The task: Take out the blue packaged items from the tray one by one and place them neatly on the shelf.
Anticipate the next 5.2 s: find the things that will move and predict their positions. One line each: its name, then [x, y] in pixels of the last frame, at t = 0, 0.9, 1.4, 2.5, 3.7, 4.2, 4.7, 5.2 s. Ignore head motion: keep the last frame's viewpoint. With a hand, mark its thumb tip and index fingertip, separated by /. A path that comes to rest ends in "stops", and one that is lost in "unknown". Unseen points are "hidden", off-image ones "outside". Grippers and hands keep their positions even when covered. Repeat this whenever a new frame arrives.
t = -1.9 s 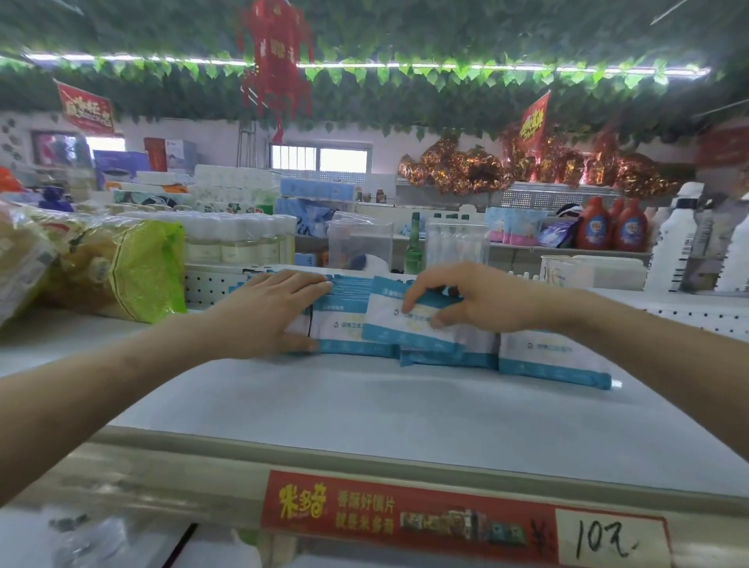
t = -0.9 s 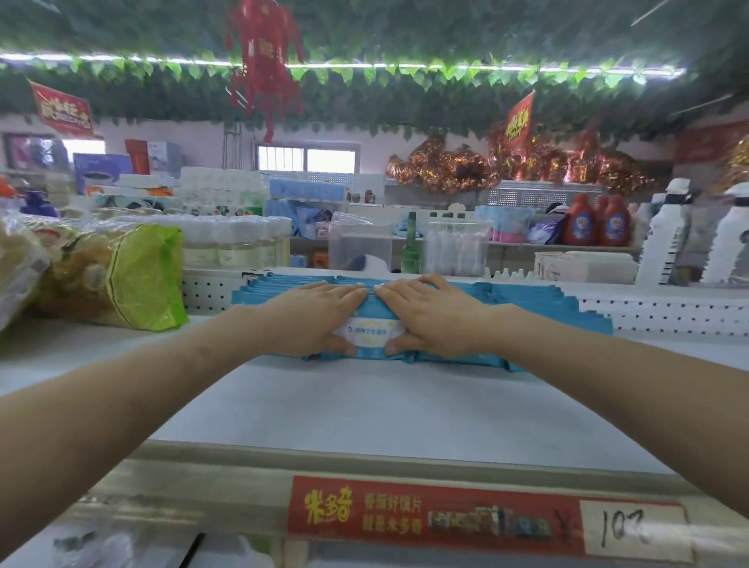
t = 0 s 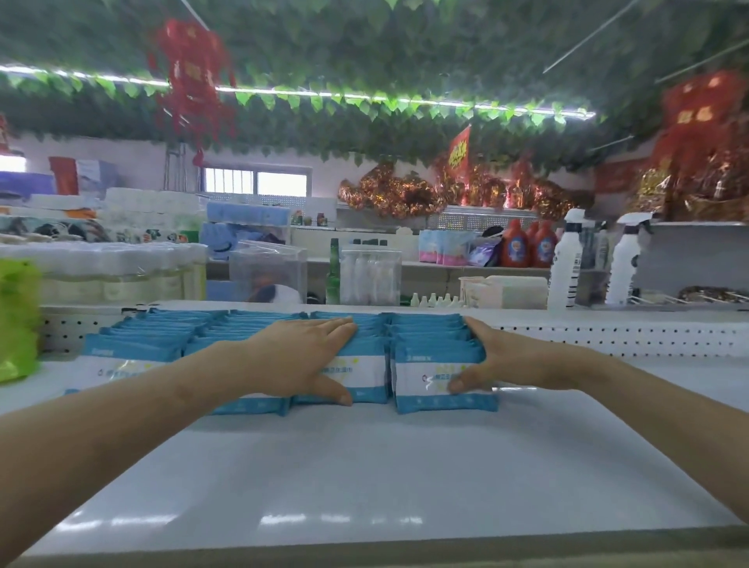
left hand: [356, 399]/[356, 324] [421, 403]/[408, 329] [372, 380]/[369, 297] [105, 397]/[121, 312] [125, 392]/[143, 320] [137, 375]/[151, 289] [239, 397]/[256, 316] [301, 393]/[311, 309]
right hand: [447, 391]/[451, 331] [429, 307]/[430, 332] [444, 317]/[437, 331] [167, 397]/[209, 297] [185, 400]/[227, 319] [262, 387]/[287, 298] [325, 404]/[335, 325] [437, 403]/[425, 318]

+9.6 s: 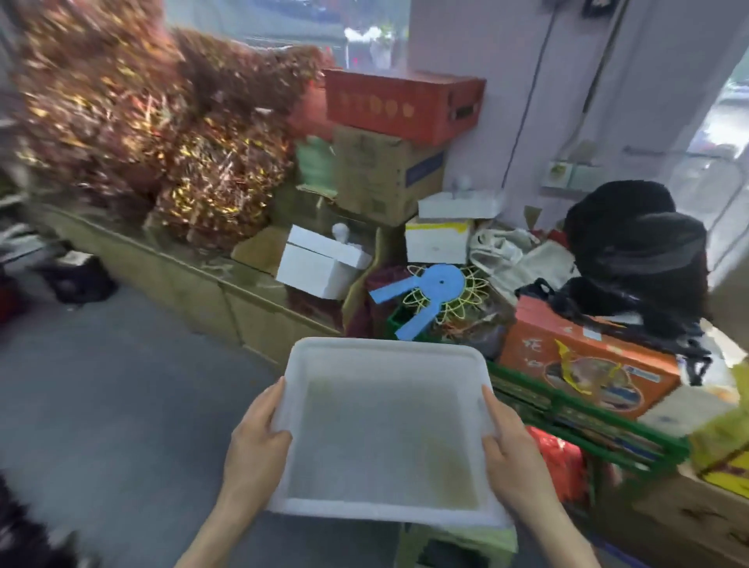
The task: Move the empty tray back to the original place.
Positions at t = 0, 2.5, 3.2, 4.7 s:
white plastic tray: [385, 429] outside outside outside
left hand: [280, 435]/[290, 376] outside outside outside
right hand: [494, 439]/[486, 387] outside outside outside

